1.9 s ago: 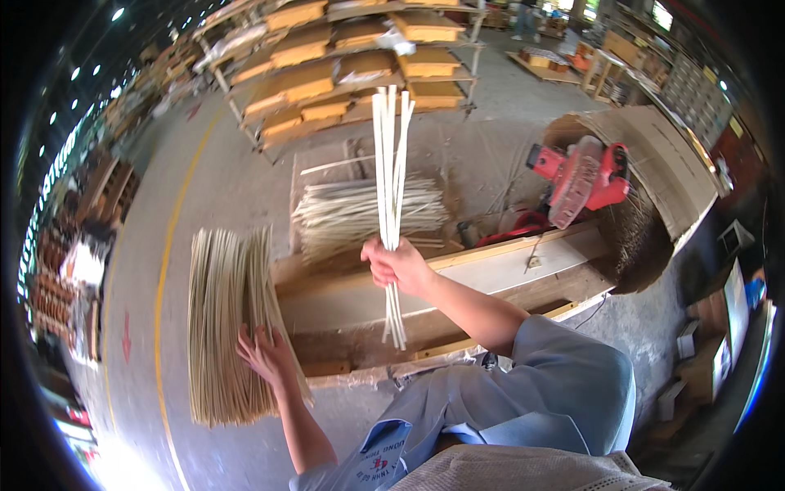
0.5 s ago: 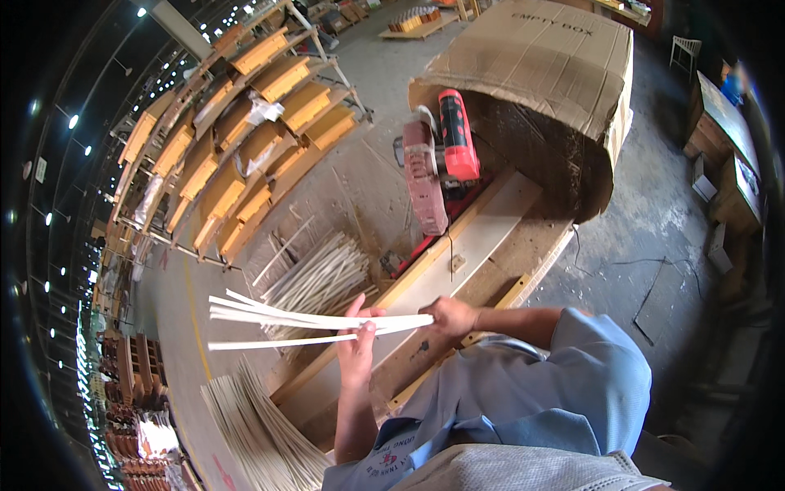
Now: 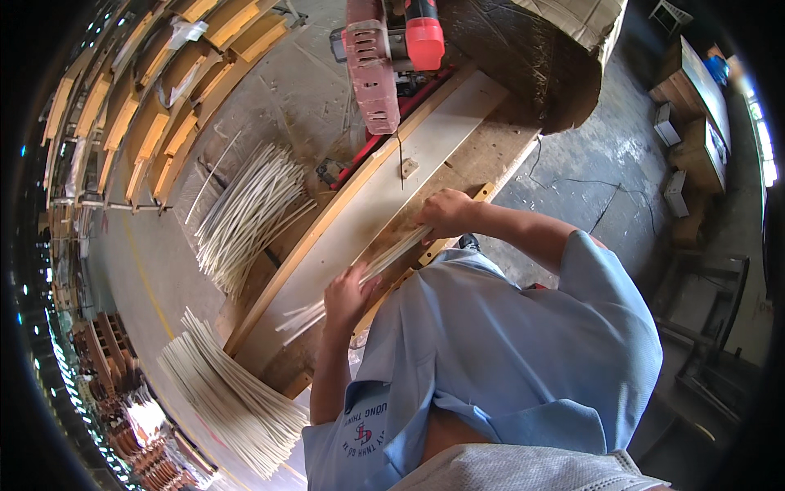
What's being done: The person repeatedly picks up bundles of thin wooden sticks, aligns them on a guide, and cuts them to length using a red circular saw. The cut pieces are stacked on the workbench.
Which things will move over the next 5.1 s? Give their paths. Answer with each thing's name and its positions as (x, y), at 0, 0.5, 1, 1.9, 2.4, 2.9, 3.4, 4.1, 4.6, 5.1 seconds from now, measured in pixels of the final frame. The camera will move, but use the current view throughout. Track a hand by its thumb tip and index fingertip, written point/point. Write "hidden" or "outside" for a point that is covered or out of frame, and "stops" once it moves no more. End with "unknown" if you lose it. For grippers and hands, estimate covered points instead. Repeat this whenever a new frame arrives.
bundle of thin wooden sticks: (365, 275) (378, 268) (377, 267) (374, 265) (355, 235) (340, 226) (341, 224) (335, 227) (332, 226) (329, 230)
left hand: (378, 280)/(365, 267) (376, 276)/(367, 272) (363, 271)/(358, 265) (365, 271)/(359, 265) (343, 247)/(338, 243) (336, 235)/(333, 229) (338, 235)/(335, 231) (371, 214)/(370, 195) (369, 215)/(369, 190) (366, 209)/(368, 191)
right hand: (430, 243)/(425, 228) (408, 246)/(404, 238) (397, 233)/(401, 231) (401, 232)/(402, 228) (380, 204)/(382, 200) (373, 197)/(365, 183) (373, 210)/(373, 181) (375, 216)/(372, 182) (372, 200)/(374, 173) (387, 185)/(383, 172)

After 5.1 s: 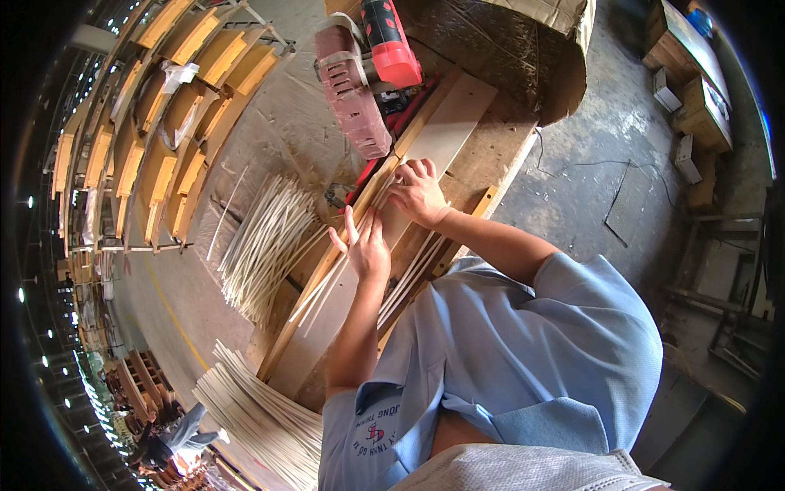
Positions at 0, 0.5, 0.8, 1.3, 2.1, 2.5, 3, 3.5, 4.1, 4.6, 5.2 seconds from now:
left hand: (376, 228)/(376, 211) (379, 230)/(379, 210) (378, 230)/(378, 211) (378, 230)/(379, 210) (378, 229)/(379, 209) (378, 230)/(378, 210) (377, 229)/(378, 211) (381, 221)/(379, 205) (392, 217)/(386, 198) (395, 217)/(385, 197) (386, 217)/(382, 193)
right hand: (394, 202)/(388, 191) (408, 172)/(406, 162) (411, 169)/(408, 161) (406, 170)/(406, 154) (404, 169)/(403, 155) (405, 170)/(403, 157) (405, 172)/(402, 162) (406, 172)/(404, 166) (408, 171)/(408, 166) (449, 204)/(445, 199) (408, 171)/(408, 167)

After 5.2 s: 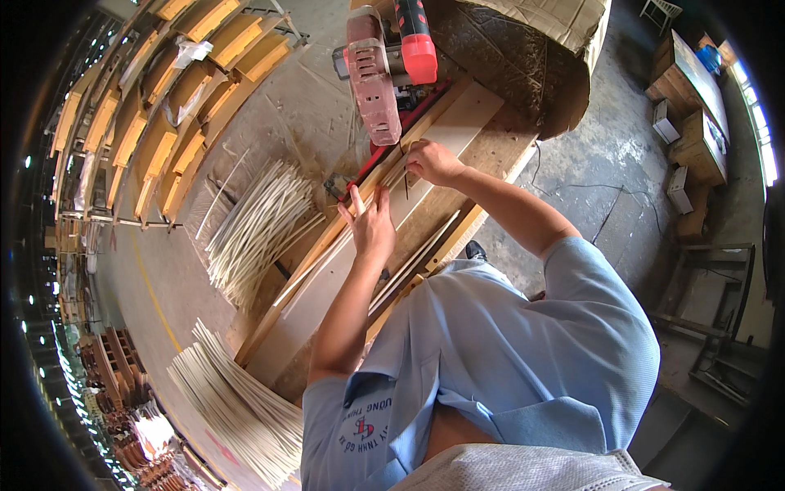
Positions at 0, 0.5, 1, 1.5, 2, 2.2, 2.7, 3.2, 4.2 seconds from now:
right hand: (409, 170)/(408, 166) (406, 169)/(409, 164) (406, 170)/(409, 163) (459, 214)/(457, 210) (414, 177)/(412, 174) (411, 173)/(410, 172) stops

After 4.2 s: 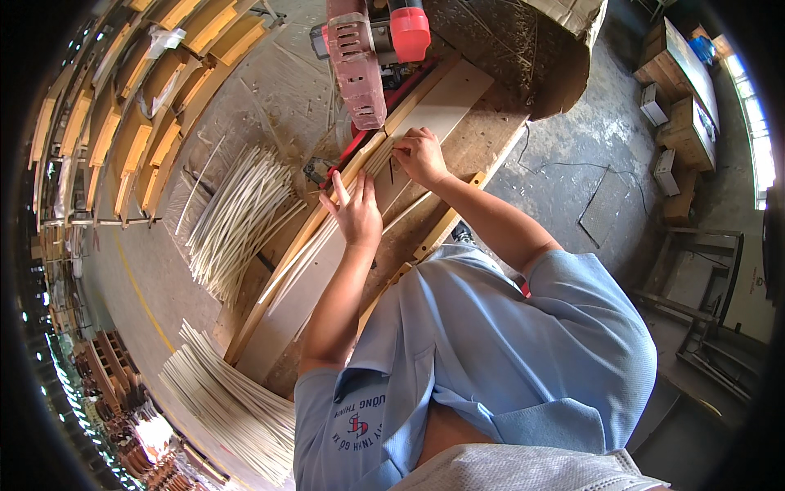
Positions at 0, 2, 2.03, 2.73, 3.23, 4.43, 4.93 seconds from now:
right hand: (395, 152)/(395, 148) (392, 169)/(392, 162) (392, 172)/(391, 161) (400, 179)/(391, 156) (399, 176)/(399, 171) (380, 174)/(381, 168) (419, 103)/(417, 101)

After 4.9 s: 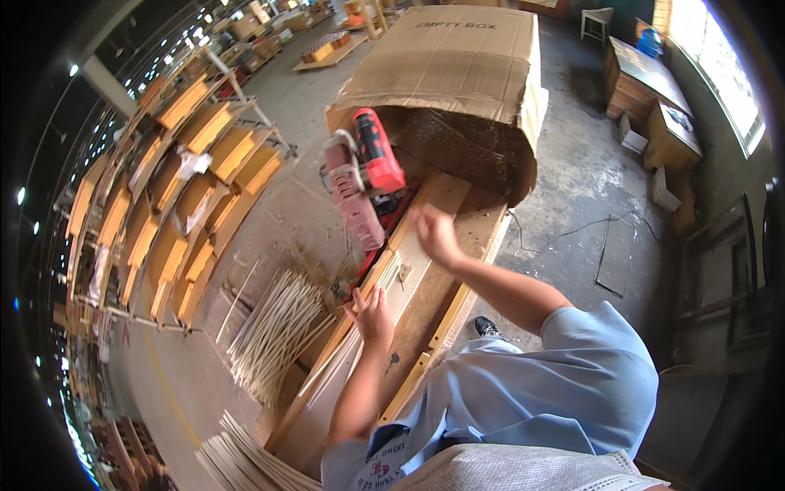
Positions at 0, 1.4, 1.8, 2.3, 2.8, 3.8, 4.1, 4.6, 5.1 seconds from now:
bundle of thin wooden sticks: (352, 335) (347, 344) (346, 346) (350, 346) (350, 347) (352, 342) (355, 343) (348, 338) (312, 332)
red circular saw: (362, 176) (372, 212) (374, 218) (368, 221) (368, 223) (358, 201) (339, 208) stops
left hand: (379, 304)/(377, 289) (377, 305)/(378, 289) (379, 306)/(379, 290) (384, 304)/(380, 290) (384, 305)/(380, 288) (382, 304)/(381, 288) (383, 306)/(381, 289) (378, 307)/(373, 290) (312, 336)/(309, 329)
right hand: (410, 222)/(408, 221) (372, 196)/(366, 175) (382, 214)/(372, 196) (389, 224)/(378, 207) (394, 234)/(383, 216) (375, 170)/(382, 144) (413, 223)/(412, 218) (364, 273)/(365, 283) (362, 309)/(359, 325)

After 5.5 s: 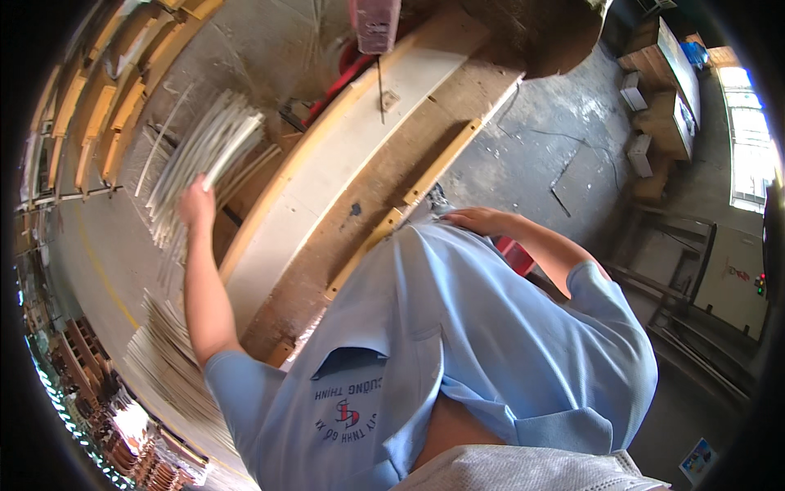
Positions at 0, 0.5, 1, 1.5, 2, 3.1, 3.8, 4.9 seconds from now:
bundle of thin wooden sticks: hidden hidden hidden hidden (220, 358) (253, 269) (273, 229) (265, 228)
left hand: (206, 184)/(201, 176) (224, 179)/(207, 159) (191, 255)/(186, 254) (222, 360)/(210, 369) (221, 360)/(217, 363) (271, 281)/(275, 279) (266, 293)/(265, 292) (285, 277)/(290, 275)
right hand: (448, 220)/(445, 220) (431, 219)/(430, 226) (472, 211)/(484, 210) (590, 480)/outside unknown

